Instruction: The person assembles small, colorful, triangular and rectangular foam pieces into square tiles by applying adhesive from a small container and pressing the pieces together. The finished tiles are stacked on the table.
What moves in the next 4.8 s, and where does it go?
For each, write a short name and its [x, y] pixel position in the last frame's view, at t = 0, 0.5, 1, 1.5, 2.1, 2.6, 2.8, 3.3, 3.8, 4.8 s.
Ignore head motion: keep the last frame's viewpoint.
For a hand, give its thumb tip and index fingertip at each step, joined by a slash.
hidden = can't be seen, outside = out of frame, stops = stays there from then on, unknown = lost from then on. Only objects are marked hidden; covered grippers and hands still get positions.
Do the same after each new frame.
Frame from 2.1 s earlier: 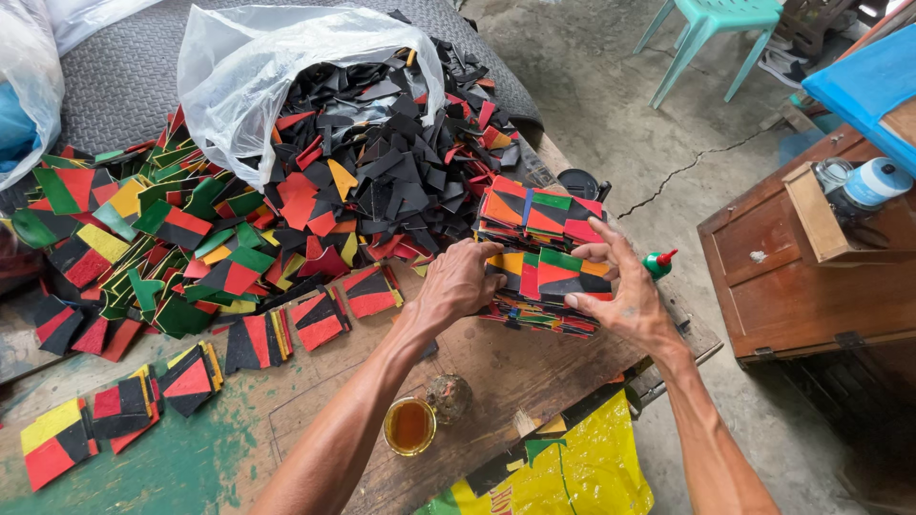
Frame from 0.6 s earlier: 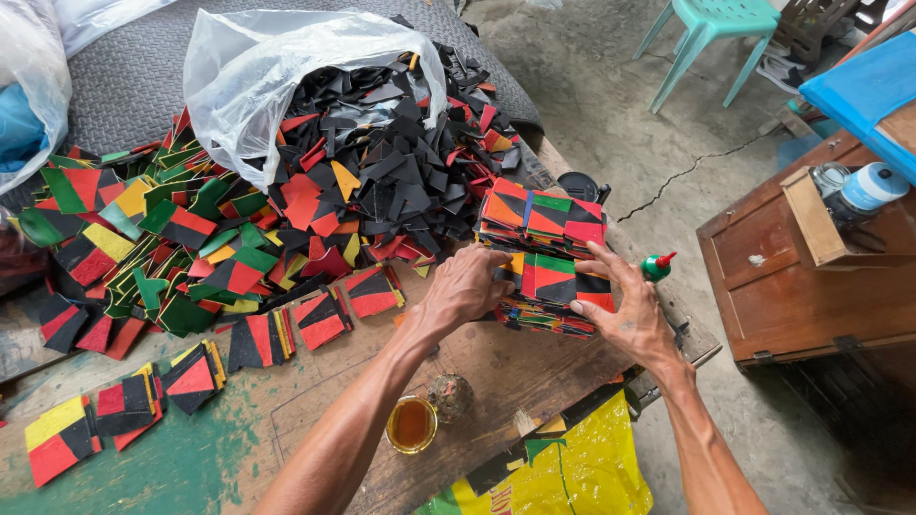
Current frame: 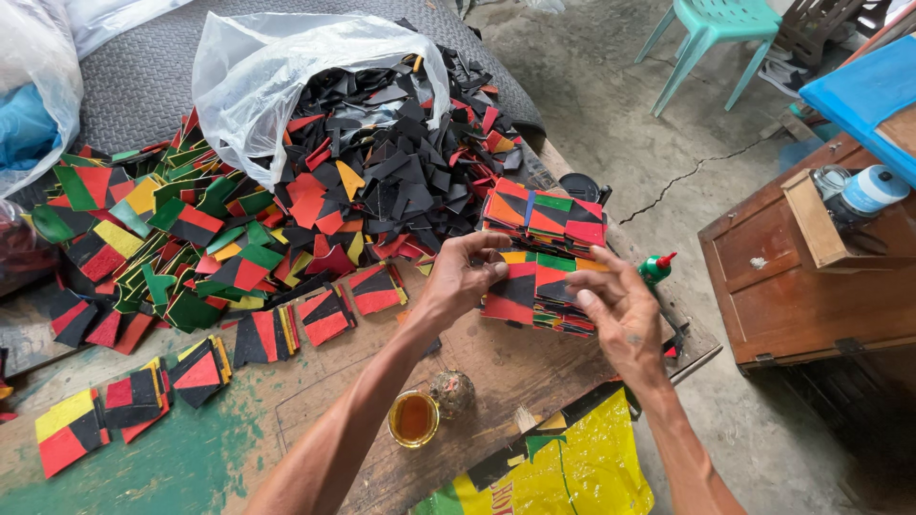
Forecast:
red tile with black band: [510, 292] [579, 306] [601, 285] [618, 282] [601, 285] [597, 286] [595, 286] stops
left hand: [507, 267]/[511, 241] [549, 287]/[545, 232] [462, 285]/[461, 257] [407, 315]/[404, 288] [409, 321]/[409, 298] [411, 322]/[409, 298] [410, 323]/[409, 297] [414, 321]/[412, 297] [473, 299]/[472, 263] [403, 330]/[404, 309]
right hand: [580, 294]/[592, 249] [613, 300]/[611, 246] [624, 284]/[649, 253] [637, 277]/[660, 249] [610, 284]/[643, 251] [602, 287]/[641, 244] [602, 286]/[638, 244] [599, 288]/[632, 246] [591, 307]/[614, 241] [602, 315]/[619, 282]

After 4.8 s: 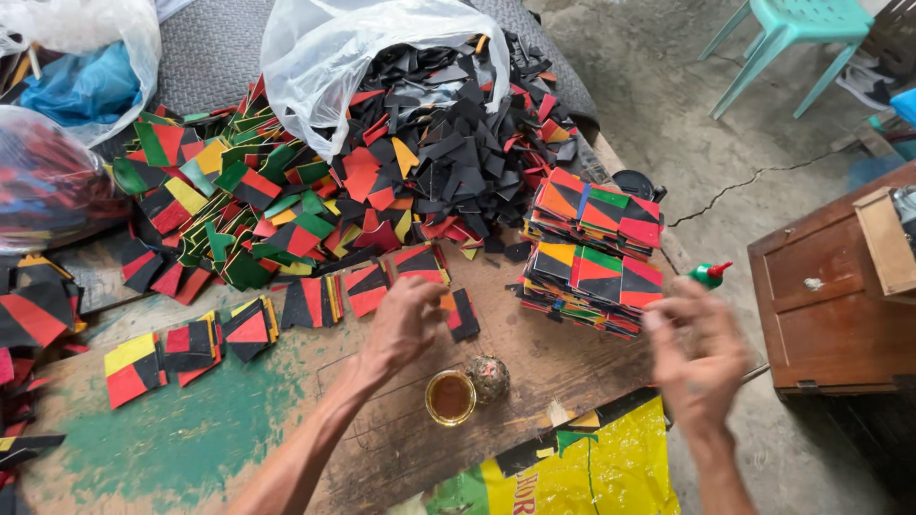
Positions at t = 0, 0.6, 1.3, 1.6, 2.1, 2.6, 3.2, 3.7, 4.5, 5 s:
red tile with black band: [643, 286] [643, 286] [644, 287] [651, 282] [664, 283] [664, 285] [674, 290] [658, 287] [659, 279] [659, 279]
black foam strip: [467, 310] [470, 310] [463, 293] [471, 291] [472, 292] [468, 295] [476, 283] [510, 272] [548, 262] [560, 258]
left hand: [446, 310]/[448, 289] [470, 322]/[459, 291] [470, 303]/[468, 291] [481, 299]/[475, 289] [481, 302]/[480, 292] [467, 304]/[476, 293] [495, 294]/[484, 287] [524, 284]/[520, 276] [546, 269]/[549, 241] [550, 253]/[543, 237]
right hand: [654, 315]/[676, 284] [566, 382]/[585, 331] [635, 317]/[665, 241] [644, 311]/[685, 235] [661, 311]/[698, 245] [658, 312]/[697, 246] [663, 313]/[706, 248] [643, 316]/[680, 246] [637, 319]/[670, 246] [641, 299]/[666, 247]

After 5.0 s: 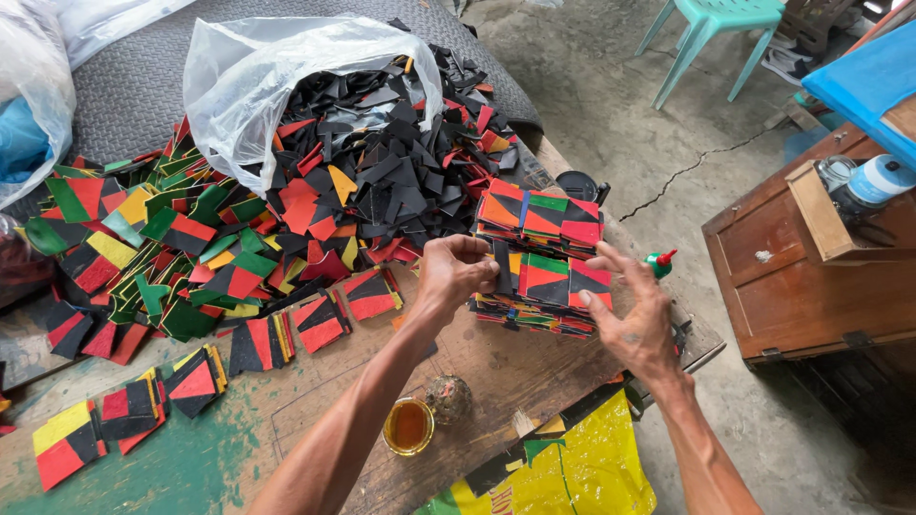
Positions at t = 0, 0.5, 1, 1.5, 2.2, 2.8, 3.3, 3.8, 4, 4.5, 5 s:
orange, red and black tile: [414, 336] [414, 336] [414, 336] [414, 336] [414, 337] [419, 300] [475, 270] [489, 266] [490, 266] [496, 268] [497, 270]
black foam strip: [501, 266] [520, 270] stops
left hand: [495, 261]/[488, 246] [513, 263]/[499, 251] [511, 266]/[498, 244] [422, 270]/[429, 266] [413, 349]/[397, 312] [417, 311]/[423, 302] [469, 272]/[472, 253] [486, 269]/[489, 246] [483, 272]/[488, 250] stops
right hand: [584, 297]/[601, 244] [547, 299]/[553, 249] [603, 272]/[609, 236] [588, 292]/[592, 247] [544, 298]/[548, 248] [528, 303]/[535, 253] [514, 302]/[520, 222] [517, 302]/[512, 232] [519, 300]/[516, 230] [517, 305]/[514, 227] [583, 307]/[594, 231]

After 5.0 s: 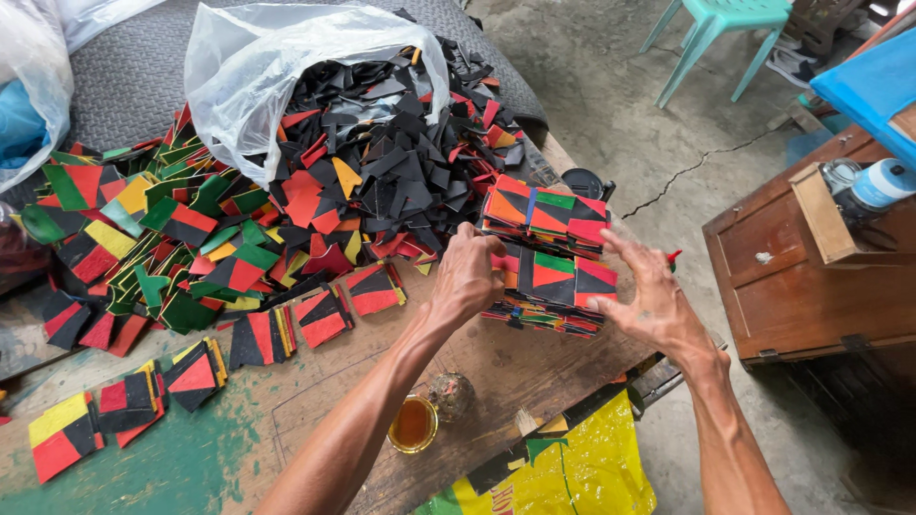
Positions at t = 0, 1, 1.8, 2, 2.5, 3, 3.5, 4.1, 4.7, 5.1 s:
red tile with black band: [595, 285] [639, 305] outside outside outside outside outside outside outside outside
left hand: [494, 275]/[501, 250] [453, 268]/[455, 245] outside/[380, 500] outside outside outside outside outside/[286, 504] outside/[284, 499] outside/[274, 487]
right hand: [591, 306]/[604, 230] [635, 341]/[669, 255] outside/[404, 447] [461, 443]/[420, 423] [449, 440]/[394, 431] [451, 440]/[412, 445] [455, 426]/[413, 439] outside/[320, 471] outside/[321, 491] outside

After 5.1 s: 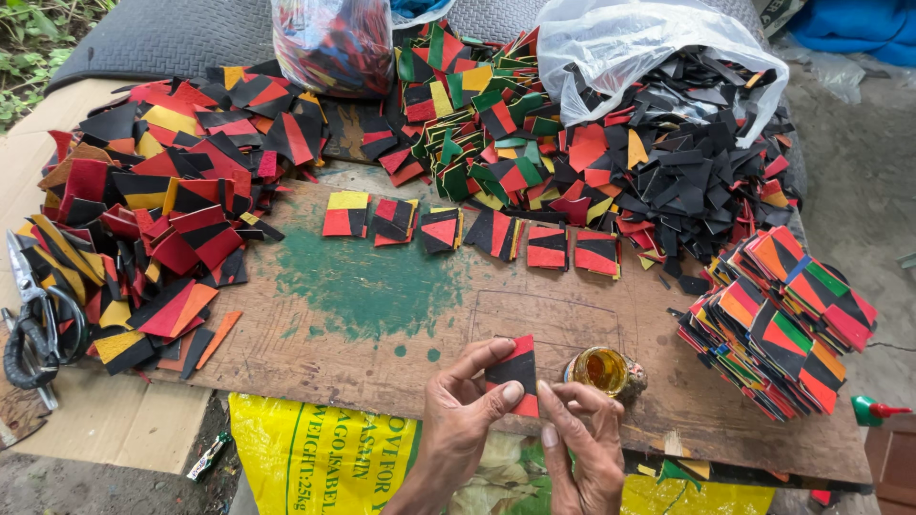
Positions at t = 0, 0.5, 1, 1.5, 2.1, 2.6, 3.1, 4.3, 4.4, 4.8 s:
red tile with black band: [512, 376] [507, 370] [495, 391] [393, 294] [350, 211] [351, 203] stops
orange, red and black tile: [740, 303] [740, 303] [740, 303] [740, 303] [740, 303] [740, 303] [777, 297] [715, 256] [686, 262] [638, 269]
left hand: [516, 391]/[512, 348] [511, 385]/[504, 343] [497, 404]/[496, 362] [397, 305]/[385, 280] [346, 207]/[345, 190] [341, 207]/[343, 195] [732, 314]/[758, 299] [696, 230]/[703, 234] [671, 235]/[678, 239] [611, 254]/[628, 255]
right hand: [547, 427]/[544, 387] [550, 428]/[540, 397] [527, 416]/[522, 356] [534, 401]/[498, 388] [535, 403]/[518, 376] [616, 408]/[615, 378] [802, 341]/[854, 301] [771, 328]/[826, 292] [765, 325]/[822, 289] [762, 323]/[816, 287]

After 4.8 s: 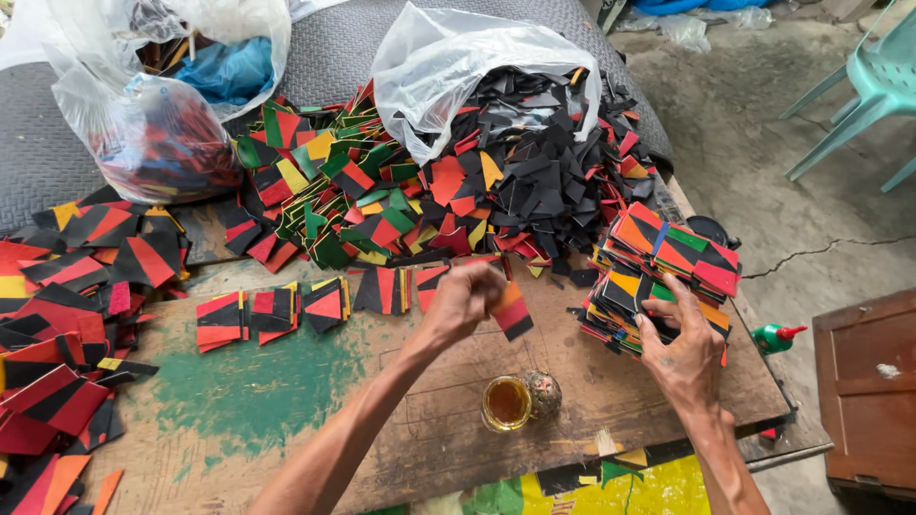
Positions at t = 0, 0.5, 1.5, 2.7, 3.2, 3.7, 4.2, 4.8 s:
orange, red and black tile: [510, 310] [516, 339] [524, 338] stops
black foam strip: [643, 292] [646, 294] [565, 351] [551, 349] [554, 333] [528, 295] [519, 333] [521, 334]
left hand: [492, 295]/[507, 291] [503, 333]/[507, 320] [555, 351]/[564, 348] [543, 357]/[550, 341] [542, 341]/[551, 330] [514, 304]/[520, 289] [516, 326]/[511, 302] [503, 354]/[494, 327]
right hand: [640, 320]/[670, 274] [654, 318]/[684, 279] [577, 352]/[610, 286] [568, 351]/[592, 287] [591, 334]/[617, 285] [598, 373]/[589, 344] [585, 379]/[587, 335] [572, 381]/[572, 331]

